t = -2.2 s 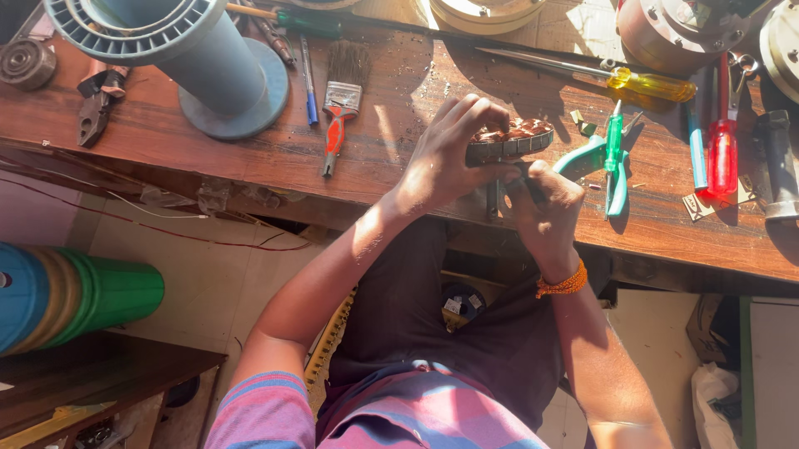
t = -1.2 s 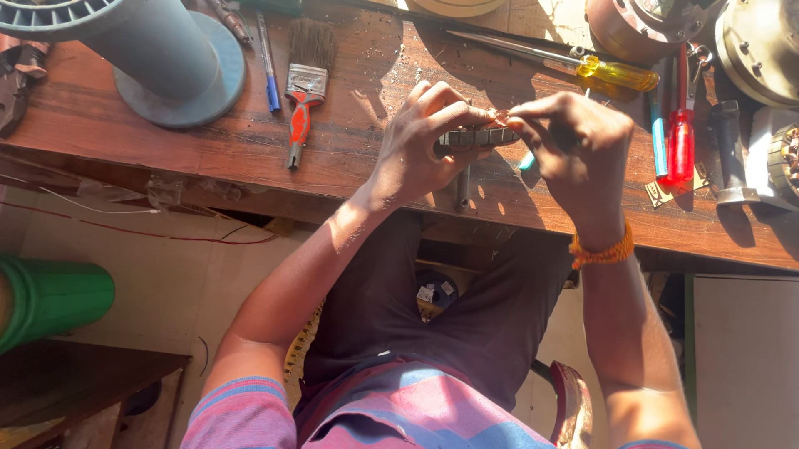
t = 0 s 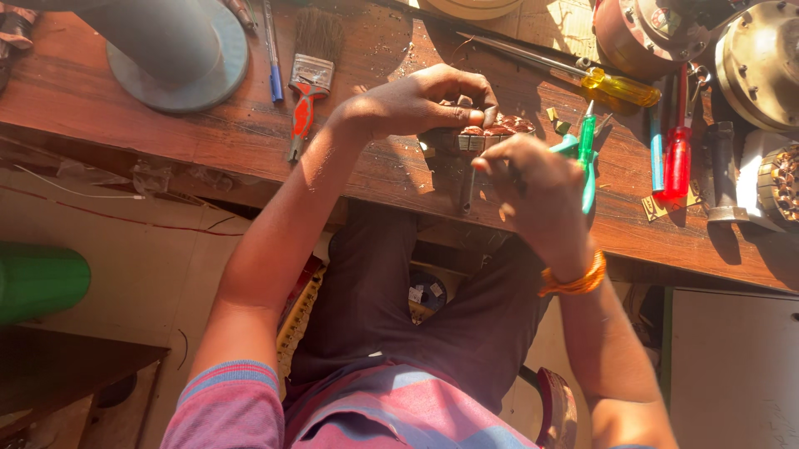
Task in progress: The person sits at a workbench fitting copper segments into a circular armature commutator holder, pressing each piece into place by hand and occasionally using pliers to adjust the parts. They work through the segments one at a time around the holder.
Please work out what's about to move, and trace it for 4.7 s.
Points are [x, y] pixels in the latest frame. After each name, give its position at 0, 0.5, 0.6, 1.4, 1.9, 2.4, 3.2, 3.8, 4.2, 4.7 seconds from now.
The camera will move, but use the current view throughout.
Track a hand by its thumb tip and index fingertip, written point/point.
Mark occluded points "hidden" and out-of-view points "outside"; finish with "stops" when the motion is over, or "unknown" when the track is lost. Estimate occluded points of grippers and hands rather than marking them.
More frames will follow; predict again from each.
left hand: [485, 122]/[493, 120] [494, 163]/[502, 115] [498, 158]/[502, 117] [505, 151]/[502, 122] [517, 121]/[498, 73] [496, 121]/[510, 115] [504, 155]/[505, 119] [520, 120]/[507, 80] [494, 122]/[502, 125] [492, 153]/[490, 100]
right hand: [480, 168]/[494, 161] [523, 170]/[523, 163] [529, 163]/[535, 155] [525, 131]/[538, 129] [510, 83]/[519, 77] [494, 150]/[515, 135] [535, 157]/[541, 150] [518, 100]/[532, 90] [501, 136]/[518, 121] [494, 184]/[496, 178]

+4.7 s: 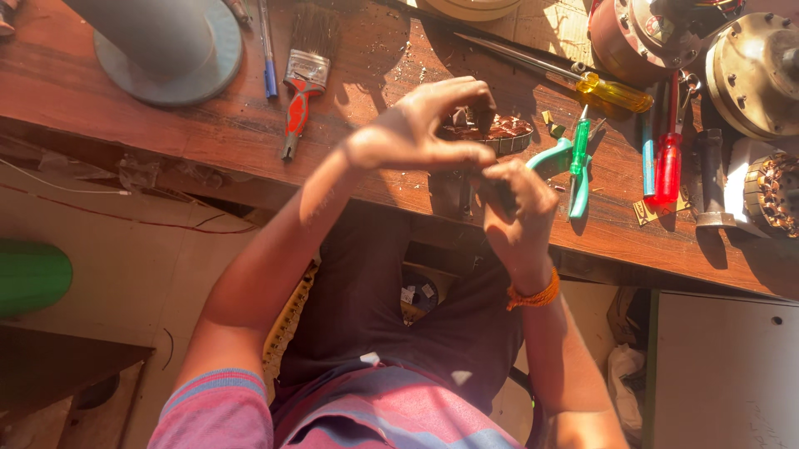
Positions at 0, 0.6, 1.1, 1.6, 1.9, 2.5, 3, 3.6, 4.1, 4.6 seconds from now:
left hand: [487, 155]/[486, 102] [501, 158]/[498, 125] [521, 124]/[500, 105] [520, 116]/[514, 102] [516, 115]/[516, 102] [484, 130]/[497, 116] [499, 164]/[504, 122] [498, 159]/[498, 121] [512, 111]/[516, 100] [496, 130]/[503, 119]
right hand: [488, 186]/[490, 180] [537, 137]/[549, 137] [517, 111]/[523, 101] [517, 102]/[531, 90] [512, 103]/[525, 91] [497, 178]/[496, 167] [531, 170]/[536, 165] [519, 128]/[528, 121] [497, 86]/[513, 80] [492, 179]/[506, 172]

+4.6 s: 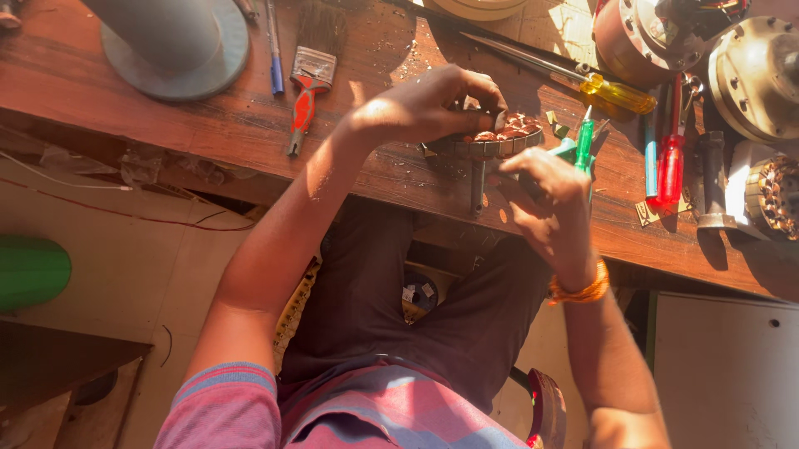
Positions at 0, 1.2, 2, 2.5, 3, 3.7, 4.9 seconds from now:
left hand: [499, 130]/[506, 119] [524, 141]/[504, 81] [492, 127]/[505, 105] [507, 155]/[505, 124] [514, 162]/[506, 127] [495, 133]/[509, 123] [502, 158]/[503, 122]
right hand: [495, 179]/[509, 172] [523, 104]/[533, 96] [489, 179]/[497, 175] [545, 159]/[546, 149] [530, 121]/[542, 120] [502, 151]/[522, 139] [529, 134]/[535, 130]

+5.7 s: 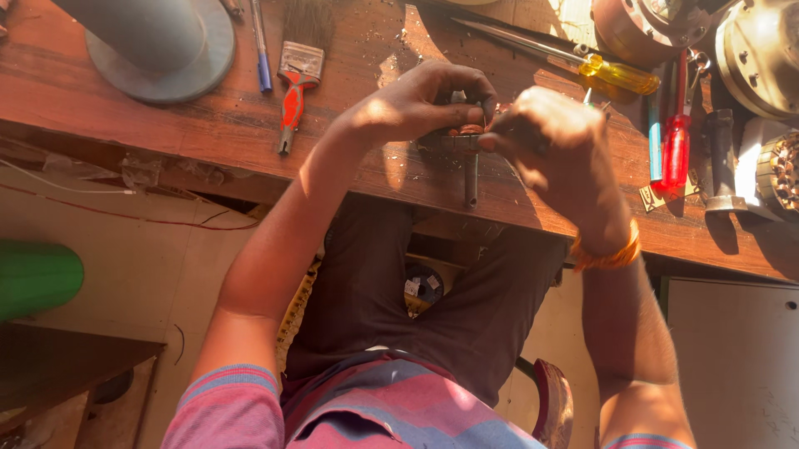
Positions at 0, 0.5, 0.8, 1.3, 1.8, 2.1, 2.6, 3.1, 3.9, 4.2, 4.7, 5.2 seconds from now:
round copper-wound motor stator: [479, 133] [499, 130] [499, 130] [496, 133] [497, 132] [481, 134] [495, 129] [492, 134] [480, 138] [489, 131] stops
left hand: [485, 122]/[496, 118] [506, 163]/[514, 109] [502, 155]/[504, 114] [499, 159]/[504, 117] [512, 103]/[516, 81] [486, 123]/[496, 119] [502, 169]/[506, 111] [502, 159]/[497, 120] [488, 122]/[499, 120] [482, 121]/[491, 121] [488, 174]/[490, 98] [499, 159]/[483, 116]
right hand: [482, 144]/[505, 127] [508, 170]/[510, 162] [539, 155]/[545, 145] [524, 119]/[529, 112] [500, 75]/[517, 65] [486, 147]/[507, 132] [497, 176]/[500, 174] [526, 137]/[533, 128] [502, 129]/[506, 113] [491, 159]/[505, 152] [477, 185]/[485, 182] [531, 139]/[536, 134]

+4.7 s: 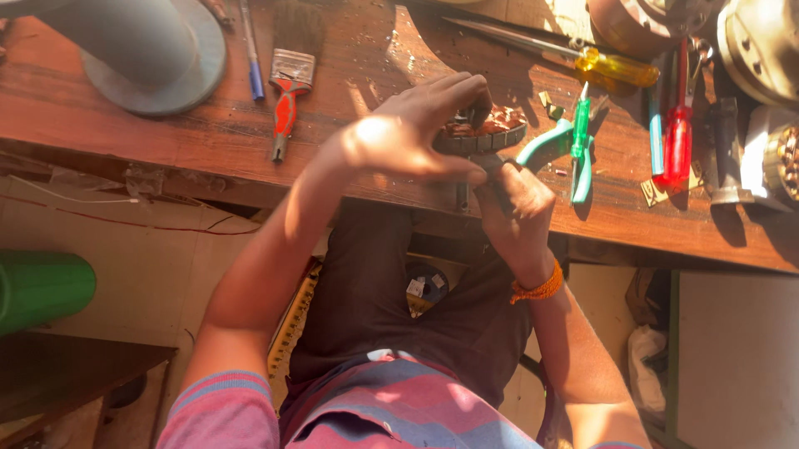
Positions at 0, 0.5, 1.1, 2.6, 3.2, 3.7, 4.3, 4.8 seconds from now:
left hand: [486, 172]/[486, 96] [496, 157]/[478, 115] [517, 117]/[481, 99] [505, 151]/[489, 122] [506, 113]/[485, 77] [479, 119]/[486, 117] [490, 169]/[502, 111] [482, 157]/[491, 120]
right hand: [476, 184]/[484, 180] [528, 135]/[533, 130] [501, 84]/[506, 72] [529, 136]/[536, 134] [507, 92]/[521, 81] [490, 153]/[499, 142] [488, 190]/[487, 186] [533, 150]/[535, 136]

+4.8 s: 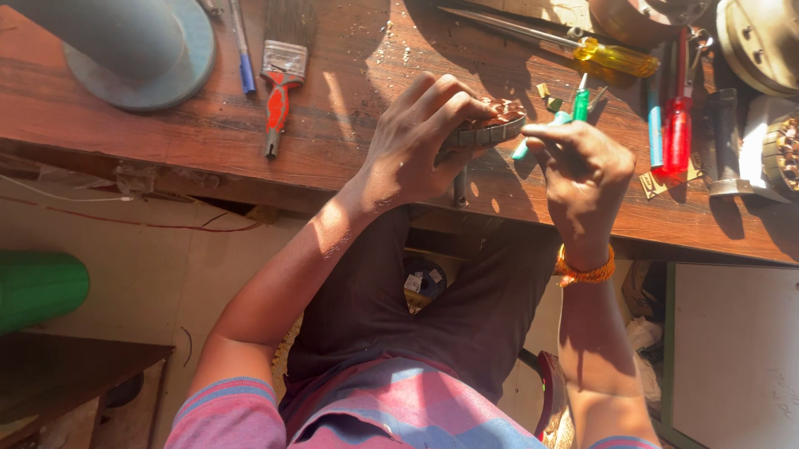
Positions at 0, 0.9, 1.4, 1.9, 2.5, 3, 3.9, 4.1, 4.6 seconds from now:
round copper-wound motor stator: [483, 127] [490, 122] [486, 126] [483, 123] [476, 124] [459, 131] [449, 144] [451, 145] [437, 146]
left hand: [479, 150]/[488, 113] [523, 111]/[490, 91] [509, 108]/[507, 93] [482, 112]/[493, 107] [483, 158]/[473, 92] [470, 158]/[460, 107] [448, 196]/[453, 149] [453, 178]/[467, 149] [439, 182]/[448, 156]
right hand: [531, 142]/[533, 129] [521, 100]/[523, 85] [508, 83]/[518, 76] [490, 150]/[496, 139] [471, 169]/[479, 169] [469, 183]/[462, 176] [477, 190]/[464, 172] [484, 182]/[470, 162] [470, 195]/[460, 184]

